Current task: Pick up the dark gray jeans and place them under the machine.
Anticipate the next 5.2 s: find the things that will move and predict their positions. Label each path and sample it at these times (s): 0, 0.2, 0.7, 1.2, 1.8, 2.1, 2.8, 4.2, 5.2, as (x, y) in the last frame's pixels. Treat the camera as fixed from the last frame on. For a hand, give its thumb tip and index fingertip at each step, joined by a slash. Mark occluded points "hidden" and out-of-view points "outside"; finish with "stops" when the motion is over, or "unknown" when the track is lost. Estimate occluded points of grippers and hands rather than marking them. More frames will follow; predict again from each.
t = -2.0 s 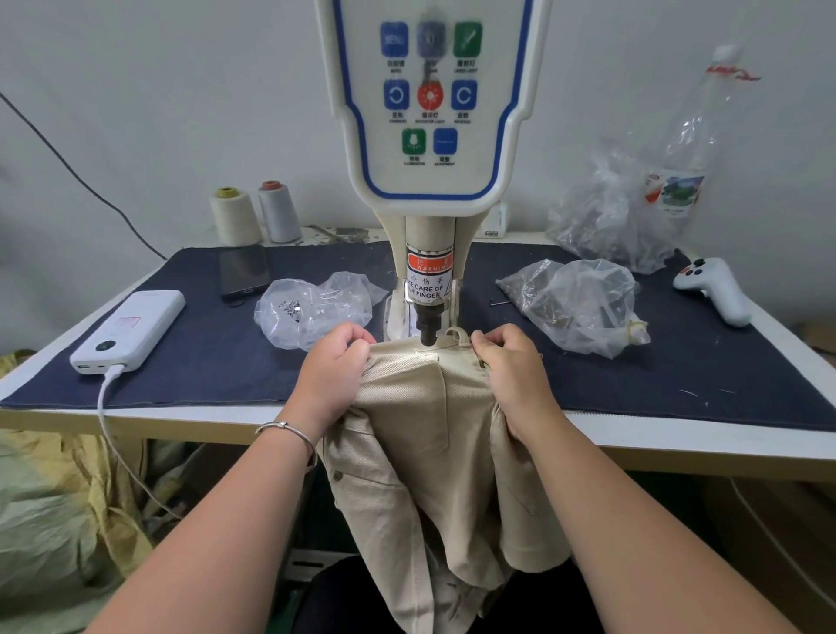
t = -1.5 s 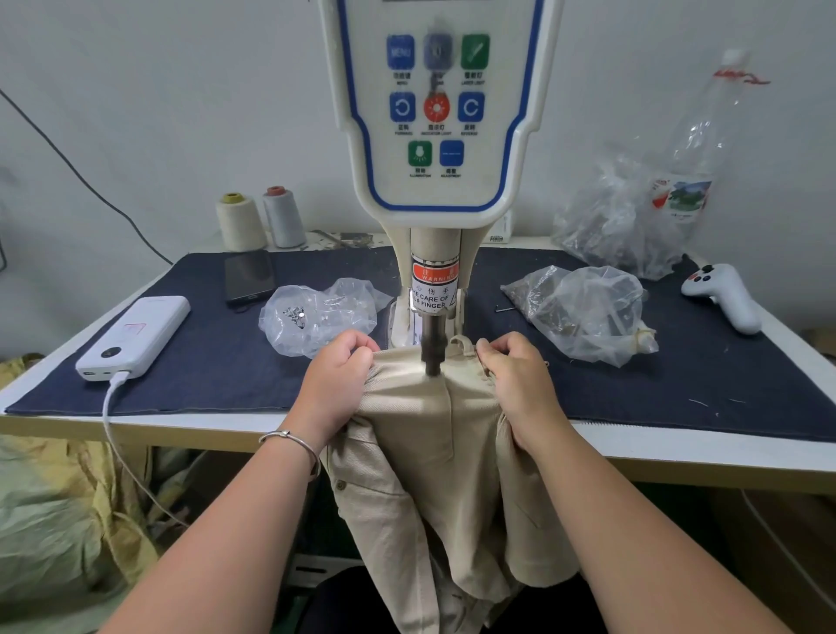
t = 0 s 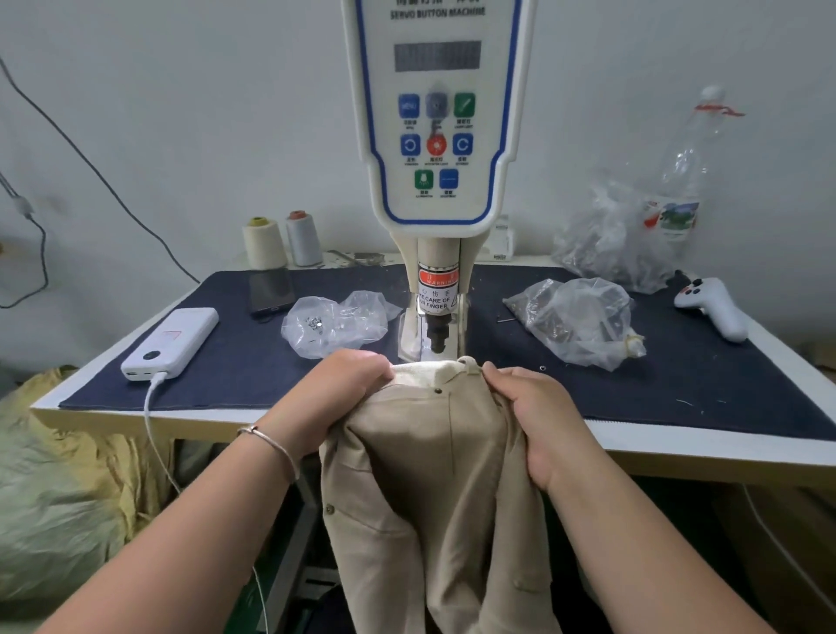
beige trousers: (434, 490) (442, 484) (446, 505) (485, 559) (503, 581) (520, 576) (530, 570) (311, 460) (332, 457)
left hand: (395, 372)/(388, 381) (392, 361)/(390, 380) (405, 415)/(414, 420) (458, 500)/(469, 475) (395, 508)/(430, 516) (397, 452)/(369, 473) (464, 476)/(499, 405) (343, 376)/(334, 385) (349, 349)/(350, 363)
right hand: (479, 365)/(472, 382) (486, 351)/(481, 365) (506, 378)/(503, 392) (529, 567)/(471, 471) (619, 546)/(584, 505) (734, 483)/(675, 465) (457, 364)/(480, 372) (614, 334)/(592, 329) (566, 336)/(575, 333)

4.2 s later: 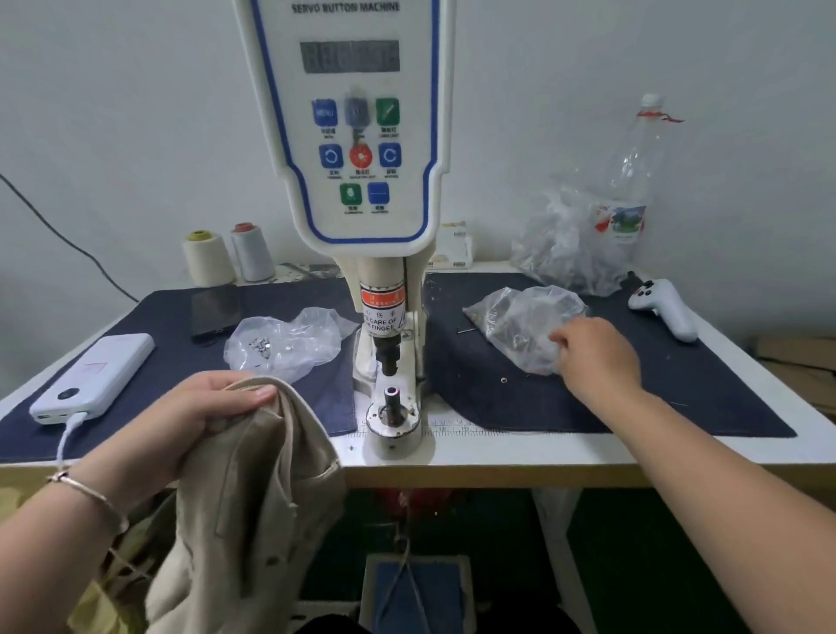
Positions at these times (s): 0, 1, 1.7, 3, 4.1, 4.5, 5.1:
beige trousers: (248, 510) (279, 498) (278, 505) (279, 508) (280, 511) (283, 513) (260, 516)
left hand: (282, 411)/(275, 419) (296, 375)/(299, 390) (295, 377)/(296, 388) (295, 377)/(295, 389) (295, 375)/(295, 390) (293, 375)/(293, 393) (270, 390)/(250, 419)
right hand: (573, 342)/(550, 338) (526, 345)/(535, 341) (552, 329)/(543, 324) (437, 375)/(433, 368) (396, 383)/(403, 373) (402, 380)/(411, 365) (291, 442)/(285, 444)

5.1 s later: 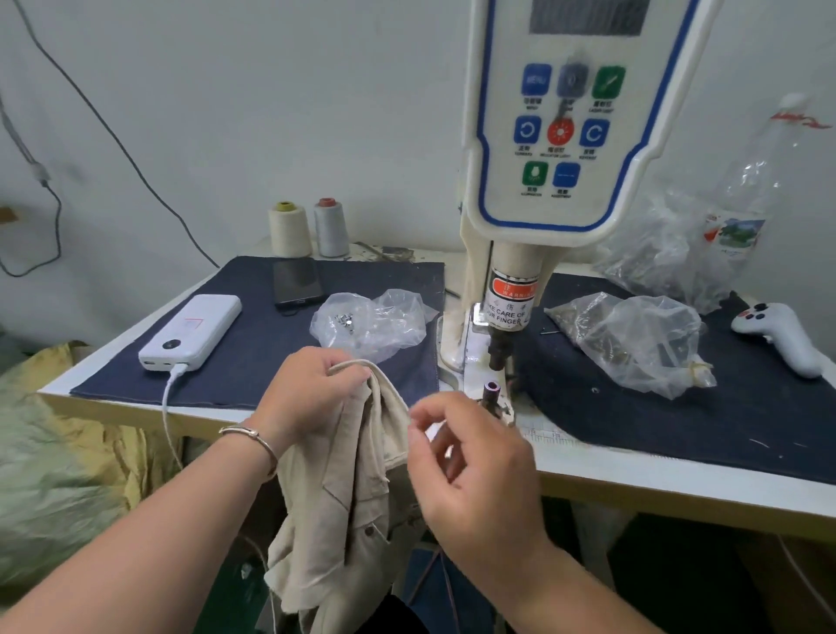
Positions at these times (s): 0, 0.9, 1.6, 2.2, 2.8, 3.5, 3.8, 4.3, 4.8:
beige trousers: (346, 490) (310, 475) (315, 477) (315, 479) (316, 479) (316, 480) (316, 482) (320, 493) (333, 486)
small silver rivet tack: hidden hidden hidden hidden hidden hidden hidden (399, 423) (507, 420)
left hand: (362, 367)/(341, 393) (330, 367)/(313, 392) (329, 366)/(315, 391) (329, 365)/(322, 389) (329, 365)/(317, 391) (329, 365)/(318, 390) (334, 363)/(318, 391) (335, 370)/(315, 394) (361, 375)/(343, 396)
right hand: (411, 425)/(407, 427) (355, 323)/(356, 315) (366, 319)/(359, 310) (360, 315)/(360, 309) (362, 318)/(361, 310) (362, 311)/(367, 303) (362, 299)/(358, 300) (402, 432)/(388, 429) (591, 403)/(588, 420)

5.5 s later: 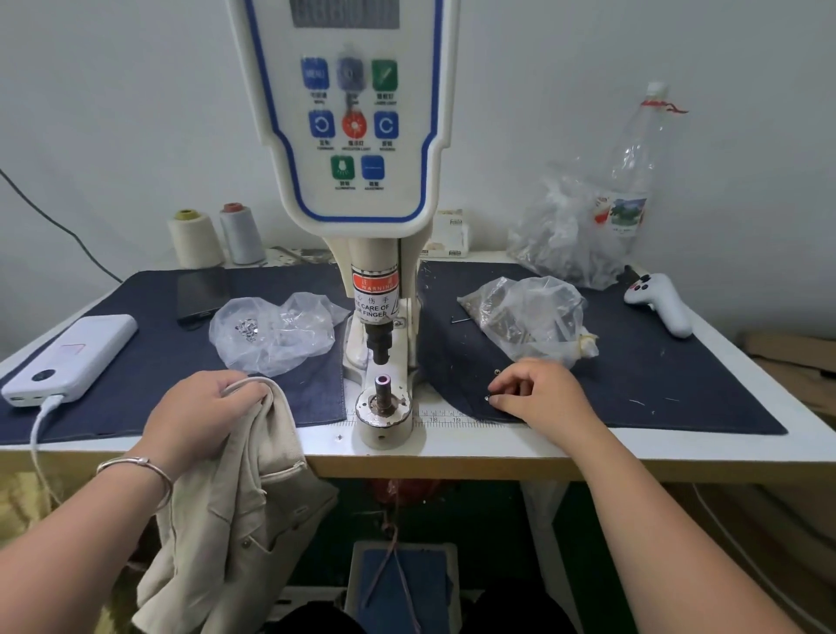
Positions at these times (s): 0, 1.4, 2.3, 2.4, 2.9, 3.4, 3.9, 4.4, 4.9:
beige trousers: (238, 510) (232, 515) (231, 522) (230, 517) (218, 598) (375, 571) (393, 522) (370, 484) (381, 483)
small silver rivet tack: (487, 399) (379, 374) (378, 381) (378, 381) hidden hidden hidden hidden hidden
left hand: (259, 383)/(254, 407) (255, 385)/(236, 411) (261, 382)/(232, 412) (260, 382)/(225, 405) (241, 410)/(250, 459) (304, 510)/(361, 473) (351, 438)/(371, 444) (345, 367)/(327, 388) (363, 359)/(320, 384)
right hand: (487, 398)/(487, 391) (377, 374)/(383, 371) (420, 389)/(418, 394) (431, 415)/(428, 423) (278, 612)/(285, 467) (441, 455)/(400, 420) (425, 403)/(414, 415) (414, 350)/(442, 382) (428, 355)/(461, 379)

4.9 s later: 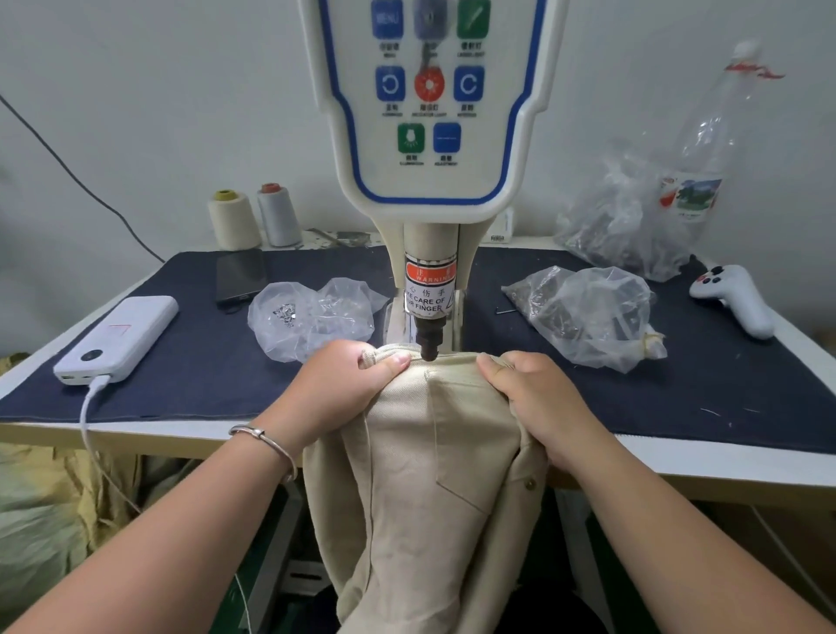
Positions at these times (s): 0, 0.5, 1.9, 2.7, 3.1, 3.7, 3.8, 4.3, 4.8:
beige trousers: (425, 486) (427, 486) (422, 494) (423, 496) (429, 504) (416, 574) (423, 587) (419, 616) (494, 575)
left hand: (406, 352)/(361, 378) (401, 359)/(352, 388) (391, 361)/(356, 391) (393, 360)/(362, 390) (378, 363)/(352, 403) (333, 428)/(378, 432) (358, 425)/(396, 451) (437, 531)/(461, 529) (421, 582)/(438, 523)
right hand: (477, 351)/(514, 380) (475, 358)/(514, 390) (494, 358)/(483, 370) (492, 362)/(483, 380) (476, 369)/(494, 412) (502, 427)/(464, 437) (487, 443)/(439, 454) outside/(484, 550) (483, 455)/(445, 436)

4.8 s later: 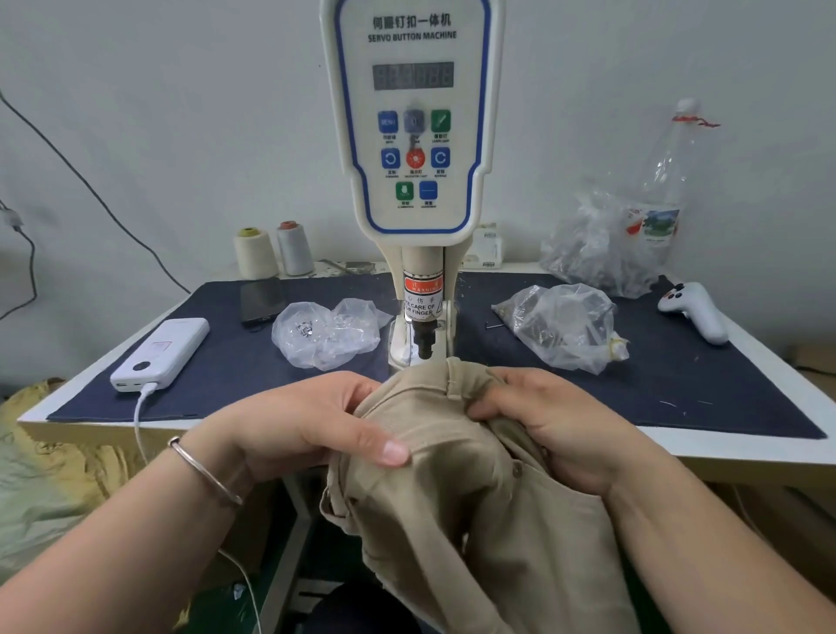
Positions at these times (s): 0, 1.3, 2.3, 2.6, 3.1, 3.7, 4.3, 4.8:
beige trousers: (470, 497) (334, 476) (331, 472) (334, 476) (333, 484) (334, 492) stops
small brass rivet cap: hidden (530, 372) hidden hidden hidden (435, 360) hidden hidden
left hand: (413, 470)/(428, 456) (349, 393)/(347, 403) (344, 407)/(342, 409) (343, 409)/(346, 407) (344, 406)/(346, 407) stops
right hand: (465, 421)/(436, 410) (593, 346)/(575, 342) (525, 371)/(526, 370) (526, 367)/(527, 372) (534, 372)/(529, 372) (437, 368)/(454, 362) (428, 364)/(432, 367) (438, 367)/(435, 367)

